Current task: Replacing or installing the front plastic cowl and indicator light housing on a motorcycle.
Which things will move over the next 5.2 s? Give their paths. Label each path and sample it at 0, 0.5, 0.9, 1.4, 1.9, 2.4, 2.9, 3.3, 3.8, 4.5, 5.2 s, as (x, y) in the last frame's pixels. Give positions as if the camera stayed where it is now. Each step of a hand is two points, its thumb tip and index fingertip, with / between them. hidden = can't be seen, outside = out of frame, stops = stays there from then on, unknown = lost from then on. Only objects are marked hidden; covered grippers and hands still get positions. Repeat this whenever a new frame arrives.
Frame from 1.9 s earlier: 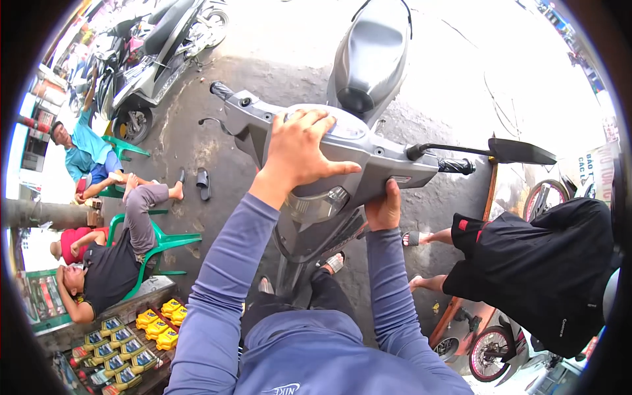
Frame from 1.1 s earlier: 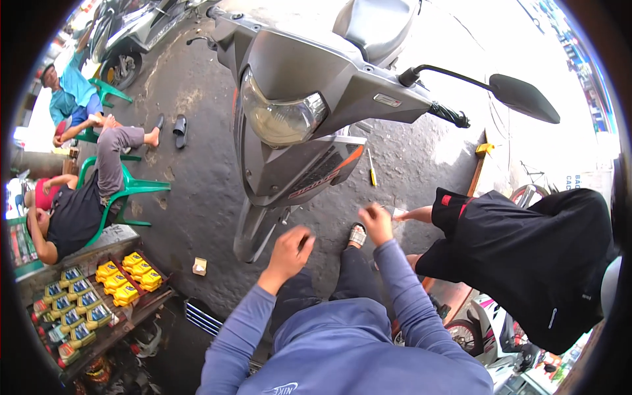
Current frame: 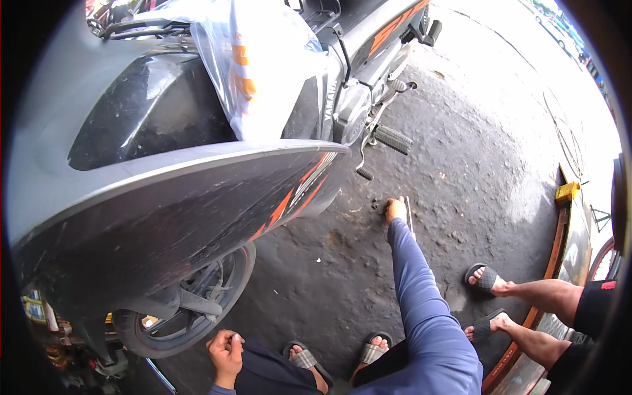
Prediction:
small dark screw: (389, 201) (377, 194) (344, 277) hidden hidden hidden hidden hidden hidden hidden hidden
left hand: (236, 333)/(237, 338) (252, 328)/(249, 332) (312, 293)/(323, 293) unknown
right hand: (389, 205)/(388, 201) (380, 198)/(378, 196) (344, 279)/(345, 272) unknown

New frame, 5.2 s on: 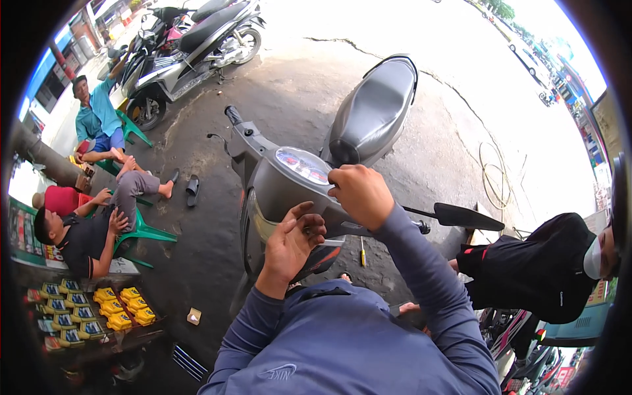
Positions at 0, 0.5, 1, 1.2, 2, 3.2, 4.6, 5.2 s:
small dark screw: hidden (322, 218) (313, 227) (317, 224) (290, 186) (266, 142) (264, 146) (260, 149)
left hand: (297, 221)/(315, 205) (311, 228)/(314, 203) (311, 226)/(304, 230) (314, 221)/(311, 219) (286, 189)/(286, 183) (263, 150)/(264, 148) (263, 148)/(267, 141) (257, 153)/(264, 147)
right hand: (338, 195)/(336, 187) (328, 225)/(327, 218) (323, 229)/(321, 224) (321, 226)/(318, 222) (297, 190)/(292, 185) (307, 208)/(311, 187) stops

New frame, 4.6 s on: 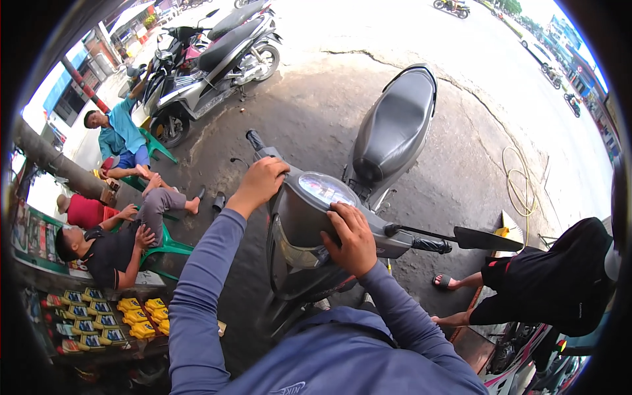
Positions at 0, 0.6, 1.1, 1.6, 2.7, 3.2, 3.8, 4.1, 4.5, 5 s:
small dark screw: hidden hidden hidden hidden hidden (366, 248) (361, 281) (376, 285) (380, 292) (382, 299)
left hand: (284, 175)/(288, 168) (278, 181)/(285, 174) (278, 179)/(285, 174) (287, 253)/(286, 245) (350, 306)/(347, 309) (351, 323)/(349, 326) (356, 281)/(357, 279) (373, 287)/(374, 283) (379, 294)/(379, 292) (383, 296)/(378, 296)
right hand: (327, 234)/(332, 213) (327, 235)/(332, 216) (326, 235)/(331, 213) (381, 305)/(385, 293) (374, 277)/(378, 272) (366, 251)/(366, 248) (363, 279)/(365, 276) (375, 288)/(378, 283) (382, 294)/(381, 290) (382, 299)/(385, 297)

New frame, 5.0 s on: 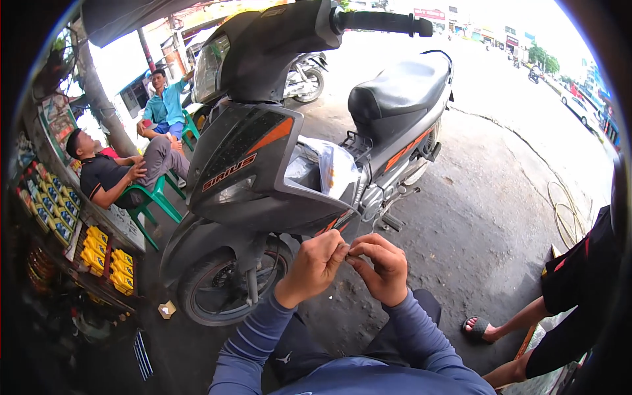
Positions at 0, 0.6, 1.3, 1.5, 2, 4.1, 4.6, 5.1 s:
small dark screw: (347, 255) (342, 196) (316, 80) (308, 59) (305, 58) hidden hidden hidden
left hand: (349, 243)/(339, 246) (349, 188)/(337, 186) (291, 47)/(280, 5) (296, 55)/(282, 2) (297, 52)/(281, 1) (106, 279)/(105, 280) (202, 176)/(205, 177) (249, 148)/(250, 149)
right hand: (350, 262)/(354, 251) (341, 205)/(347, 194) (324, 80)/(321, 78) (316, 62)/(314, 61) (310, 56)/(312, 55) (306, 153)/(338, 150) (229, 139)/(223, 151) (207, 182)/(206, 188)

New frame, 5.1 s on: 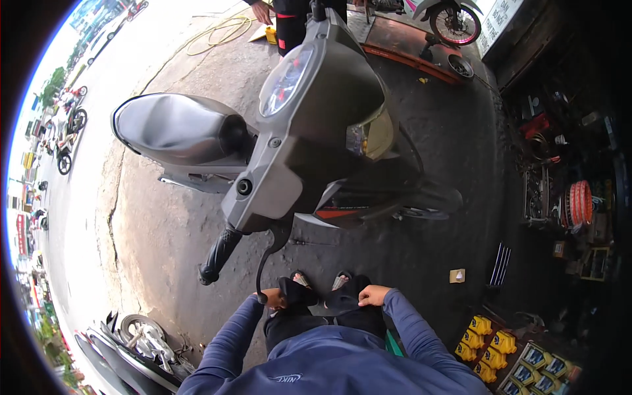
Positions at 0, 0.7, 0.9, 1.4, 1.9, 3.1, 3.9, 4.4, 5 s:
black-handled screwdriver: hidden hidden (326, 243) (326, 243) (326, 243) (326, 243) (326, 243) (326, 243) (334, 256)
small dark screw: hidden hidden (297, 209) (326, 236) (308, 225) (282, 178) (274, 174) hidden hidden
left hand: (284, 305)/(282, 306) (297, 208)/(296, 206) (301, 214)/(300, 214) (325, 235)/(328, 236) (304, 225)/(305, 227) (263, 193)/(231, 168) (263, 186)/(248, 164) (273, 195)/(225, 168) (321, 219)/(321, 215)
right hand: (358, 305)/(362, 303) (341, 255)/(346, 256) (338, 256)/(343, 256) (327, 241)/(330, 236) (310, 228)/(312, 224) (289, 184)/(291, 180) (278, 176)/(270, 171) (279, 219)/(283, 215) (332, 255)/(333, 254)

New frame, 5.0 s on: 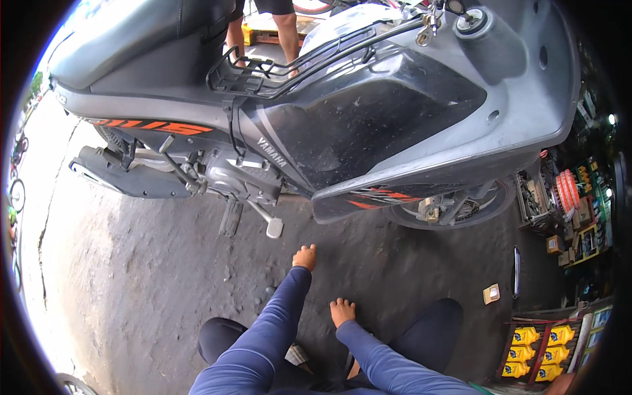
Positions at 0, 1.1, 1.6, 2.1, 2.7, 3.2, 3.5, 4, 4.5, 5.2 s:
black-handled screwdriver: (339, 307) (369, 274) (439, 240) (450, 88) (427, 61) (402, 49) (406, 39) (442, 33) (509, 2) (521, 35)
small silver screw: (309, 247) (338, 208) (424, 103) outside outside outside outside hidden hidden hidden
left hand: (312, 253)/(311, 248) (339, 213)/(350, 215) (428, 94)/(424, 112) outside outside outside outside (469, 148)/(425, 118) outside/(538, 89) (544, 120)/(521, 116)
right hand: (334, 305)/(335, 305) (373, 282)/(369, 292) (435, 237)/(412, 269) (483, 13)/(473, 22) outside outside outside outside unknown

